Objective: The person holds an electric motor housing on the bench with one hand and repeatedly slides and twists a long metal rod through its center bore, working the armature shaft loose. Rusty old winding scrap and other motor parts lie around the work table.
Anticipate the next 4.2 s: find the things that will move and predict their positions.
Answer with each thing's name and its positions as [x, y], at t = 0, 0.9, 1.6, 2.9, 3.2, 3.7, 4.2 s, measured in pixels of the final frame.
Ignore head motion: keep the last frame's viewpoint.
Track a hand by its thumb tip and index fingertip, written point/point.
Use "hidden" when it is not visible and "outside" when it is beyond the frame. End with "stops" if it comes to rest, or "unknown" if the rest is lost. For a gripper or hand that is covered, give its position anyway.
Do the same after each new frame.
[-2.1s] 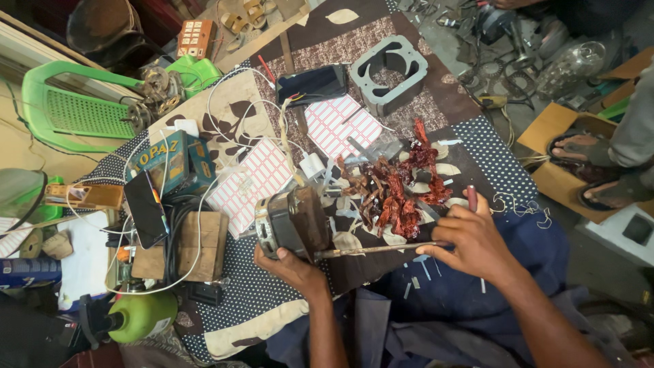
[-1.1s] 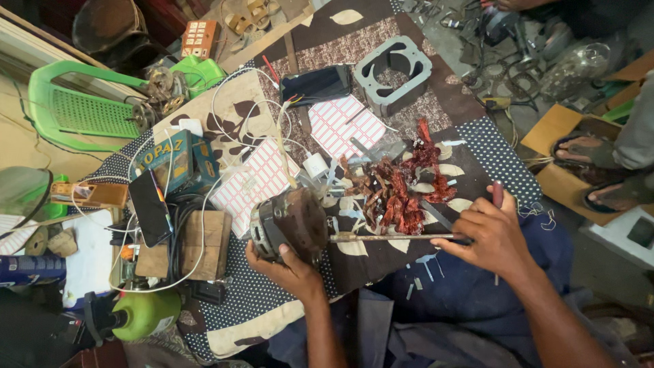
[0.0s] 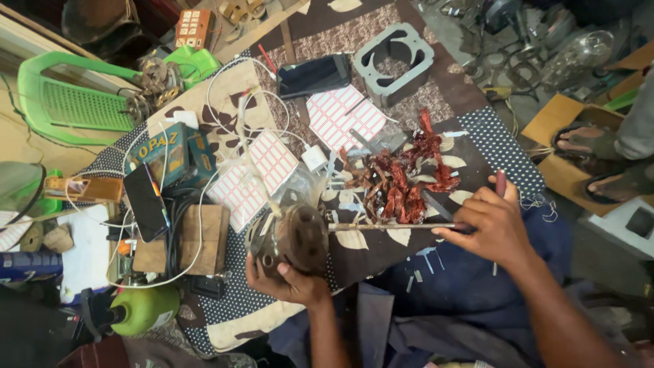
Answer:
rusty electric motor housing: [289, 239] [297, 241] [307, 234] [306, 229] stops
long metal T-handle socket wrench: [413, 226] [412, 217] [413, 213] [413, 210] [412, 211] [412, 222] [420, 219]
left hand: [278, 263]/[250, 255] [299, 277]/[282, 258] [319, 268]/[306, 247] [303, 250]/[291, 231] [302, 246]/[287, 228] [291, 248]/[279, 231] [300, 237]/[286, 225]

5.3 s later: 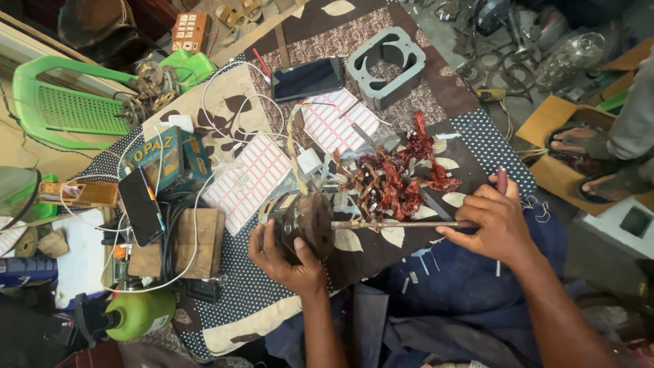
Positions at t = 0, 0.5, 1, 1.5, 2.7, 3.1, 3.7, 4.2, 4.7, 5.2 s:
long metal T-handle socket wrench: [415, 224] [413, 225] [413, 231] [412, 238] [398, 247] stops
left hand: [296, 237]/[271, 222] [302, 248]/[259, 244] [301, 251]/[265, 244] [288, 236]/[259, 230] [290, 251]/[264, 236] stops
right hand: [441, 230]/[466, 223] [440, 231]/[464, 225] [441, 236]/[469, 230] [440, 240]/[467, 234] [425, 248]/[450, 240] [425, 245]/[454, 241] stops

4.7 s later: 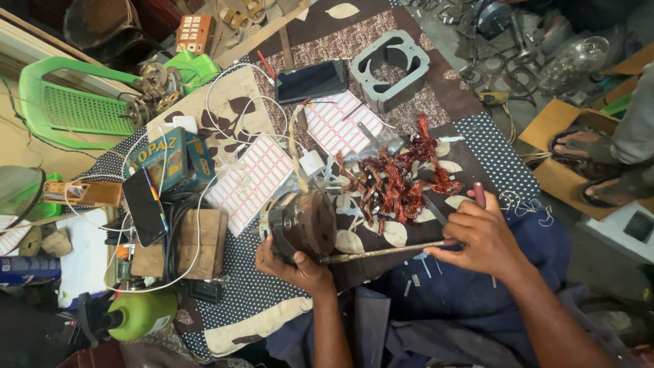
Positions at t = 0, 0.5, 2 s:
right hand: [429, 248]/[457, 244] [429, 251]/[459, 247] [421, 257]/[445, 248]

